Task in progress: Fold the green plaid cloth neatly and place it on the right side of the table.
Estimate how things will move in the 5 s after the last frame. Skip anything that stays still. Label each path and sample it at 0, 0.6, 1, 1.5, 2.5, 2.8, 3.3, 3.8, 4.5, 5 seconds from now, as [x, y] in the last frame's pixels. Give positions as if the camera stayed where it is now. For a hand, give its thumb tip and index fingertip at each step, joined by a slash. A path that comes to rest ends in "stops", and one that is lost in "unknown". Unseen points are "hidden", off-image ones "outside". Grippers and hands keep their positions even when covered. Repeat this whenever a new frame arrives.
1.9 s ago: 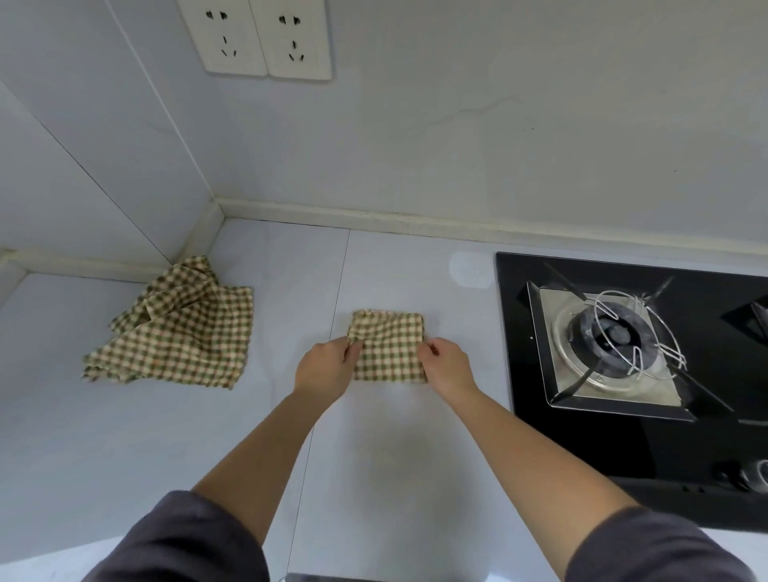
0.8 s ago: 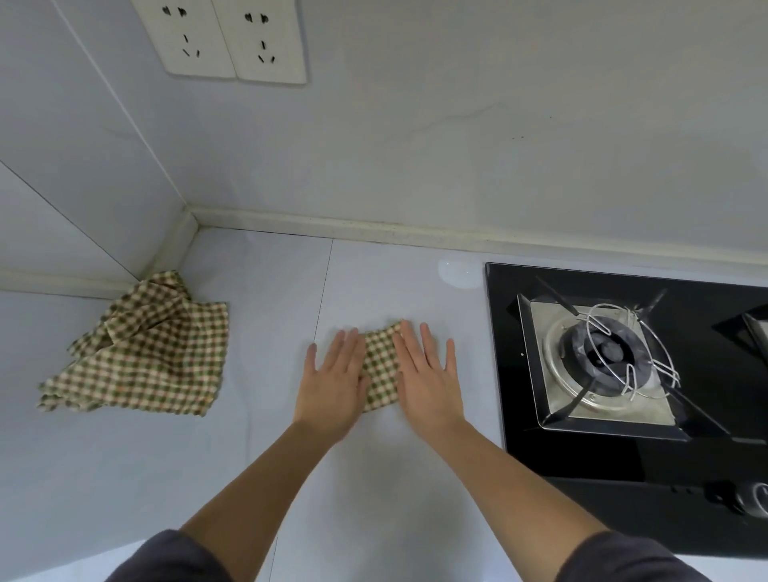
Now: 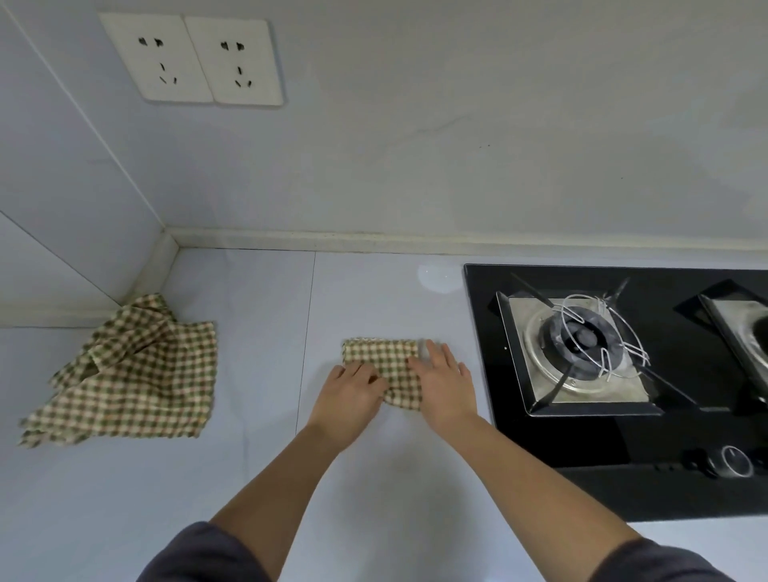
green plaid cloth: [386, 368] [474, 401] outside outside outside outside outside outside hidden hidden
left hand: [371, 410]/[377, 398] [464, 399]/[464, 389] outside outside outside outside outside outside [355, 478]/[343, 459] [187, 407]/[190, 411]
right hand: [428, 389]/[410, 353] [486, 390]/[496, 390] outside outside outside outside outside outside [440, 401]/[408, 382] [265, 392]/[239, 355]

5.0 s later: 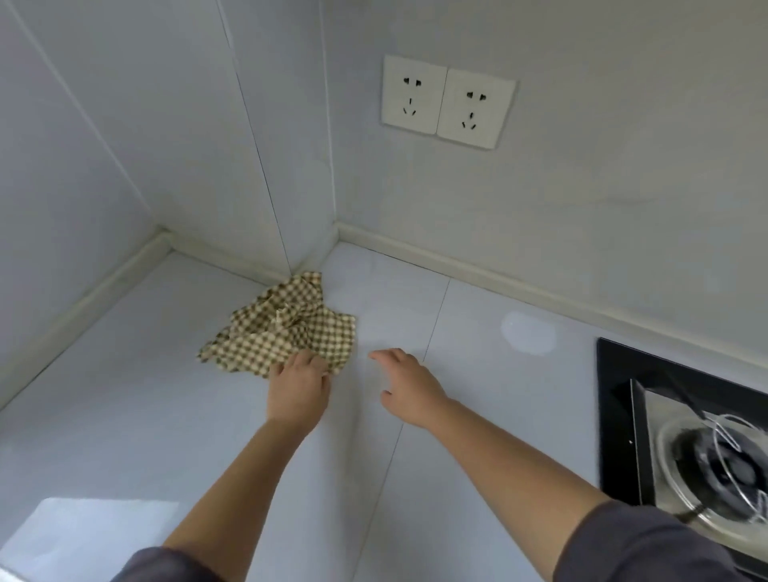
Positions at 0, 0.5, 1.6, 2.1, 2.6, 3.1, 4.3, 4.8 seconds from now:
green plaid cloth: [288, 338] [376, 394] [463, 389] [464, 411] [463, 414] [450, 424] [431, 408] [456, 416]
left hand: [319, 377]/[320, 381] [356, 334]/[354, 345] [434, 421]/[415, 424] [387, 422]/[391, 424] [389, 411]/[387, 426] [387, 386]/[391, 397] [420, 433]/[399, 399] [416, 438]/[411, 437]
right hand: [385, 390]/[371, 349] [451, 381]/[436, 372] [457, 450]/[465, 430] [530, 456]/[515, 444] [501, 445]/[507, 419] [516, 411]/[516, 414] [452, 409]/[456, 371] [452, 485]/[458, 421]

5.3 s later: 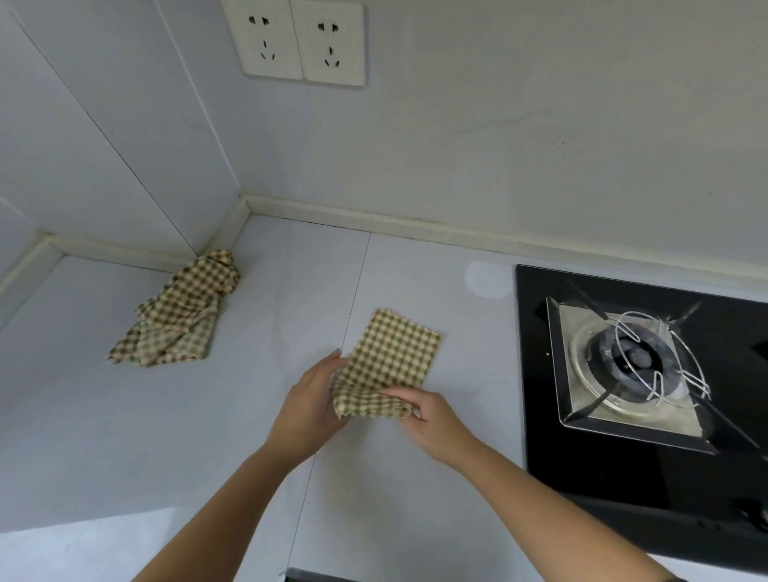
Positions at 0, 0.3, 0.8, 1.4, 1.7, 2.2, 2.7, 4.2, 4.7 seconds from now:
green plaid cloth: [386, 365] [394, 366] [401, 356] [392, 355] [402, 359] [606, 452] outside outside outside
left hand: [358, 410]/[353, 370] [365, 354]/[351, 369] [373, 318]/[361, 331] [372, 362]/[363, 324] [380, 394]/[388, 388] [542, 401]/[543, 405] outside outside outside
right hand: [397, 409]/[376, 394] [417, 365]/[410, 380] [436, 342]/[430, 352] [407, 371]/[417, 336] [429, 384]/[433, 343] [590, 424]/[583, 413] outside outside outside

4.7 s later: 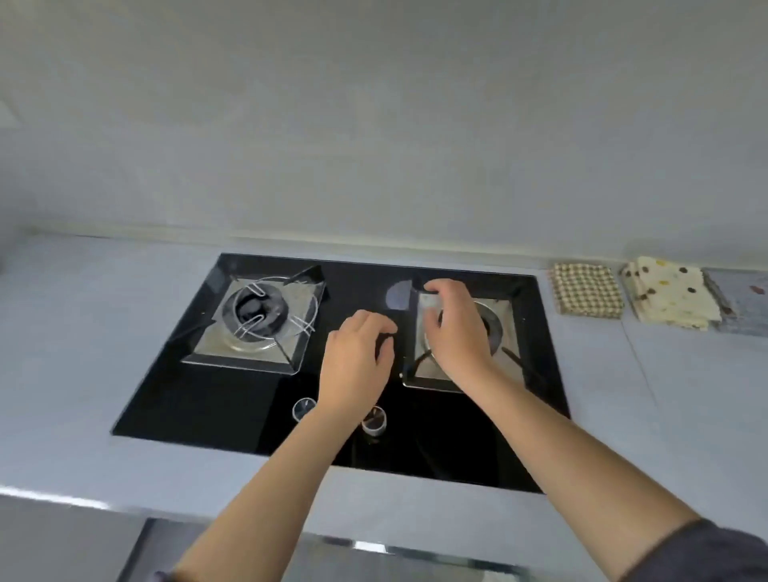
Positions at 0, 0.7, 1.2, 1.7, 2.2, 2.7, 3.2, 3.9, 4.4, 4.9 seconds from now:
green plaid cloth: outside outside outside outside outside [46, 336] [62, 326] [63, 332] [60, 340] [72, 339]
left hand: [385, 341]/[392, 330] [8, 385]/[22, 376] outside outside outside outside outside/[5, 376] outside outside outside
right hand: [428, 305]/[427, 282] [108, 329]/[100, 325] outside outside outside [75, 274]/[81, 265] [53, 376]/[63, 345] [91, 357]/[82, 351] [96, 305]/[91, 314] [110, 296]/[117, 299]

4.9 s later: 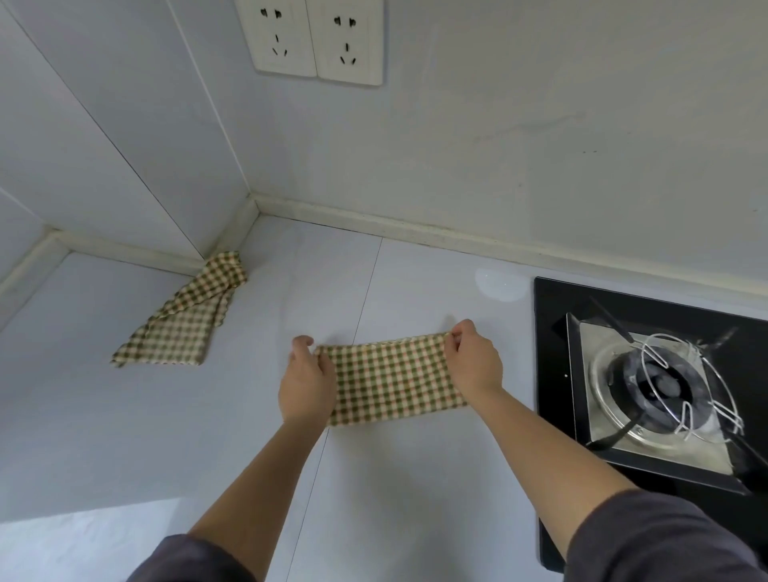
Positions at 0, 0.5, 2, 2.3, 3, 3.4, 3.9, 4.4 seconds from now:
green plaid cloth: [391, 379] [390, 371] [404, 422] [406, 396] [411, 390] [434, 397] [542, 503] outside
left hand: [317, 354]/[310, 345] [371, 390]/[356, 362] [352, 438]/[370, 407] [361, 388]/[353, 411] [399, 426]/[396, 411] [403, 401]/[409, 401] [469, 424]/[483, 413] outside
right hand: [454, 335]/[454, 338] [419, 370]/[423, 334] [415, 441]/[408, 408] [437, 392]/[430, 405] [441, 375]/[443, 393] [461, 422]/[462, 364] [527, 429]/[523, 409] outside

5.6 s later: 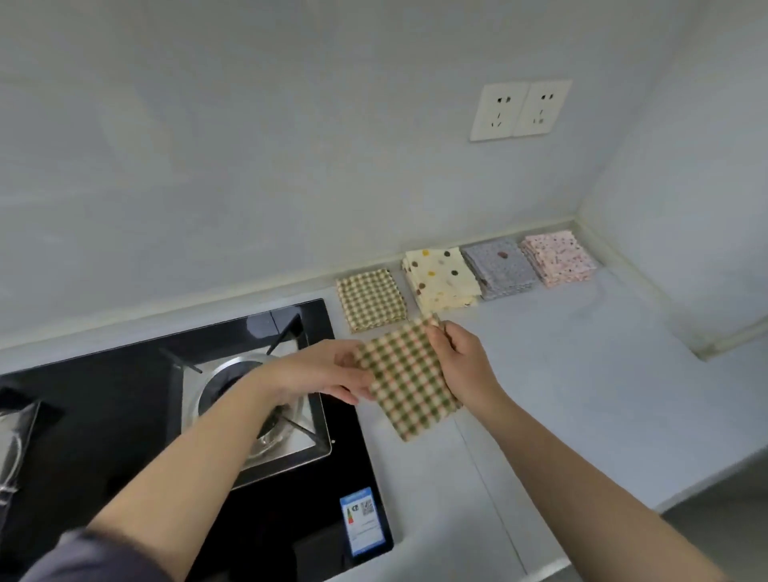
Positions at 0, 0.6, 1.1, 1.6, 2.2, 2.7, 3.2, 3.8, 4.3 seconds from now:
green plaid cloth: [408, 377] [379, 272] [374, 275] [361, 278] [197, 468] hidden hidden hidden hidden
left hand: [378, 383]/[386, 366] [337, 280]/[336, 291] [363, 296]/[349, 276] [355, 299]/[328, 285] outside outside outside outside outside
right hand: [426, 326]/[436, 351] [392, 264]/[391, 277] [374, 290]/[371, 273] [376, 296]/[373, 265] outside outside outside outside outside

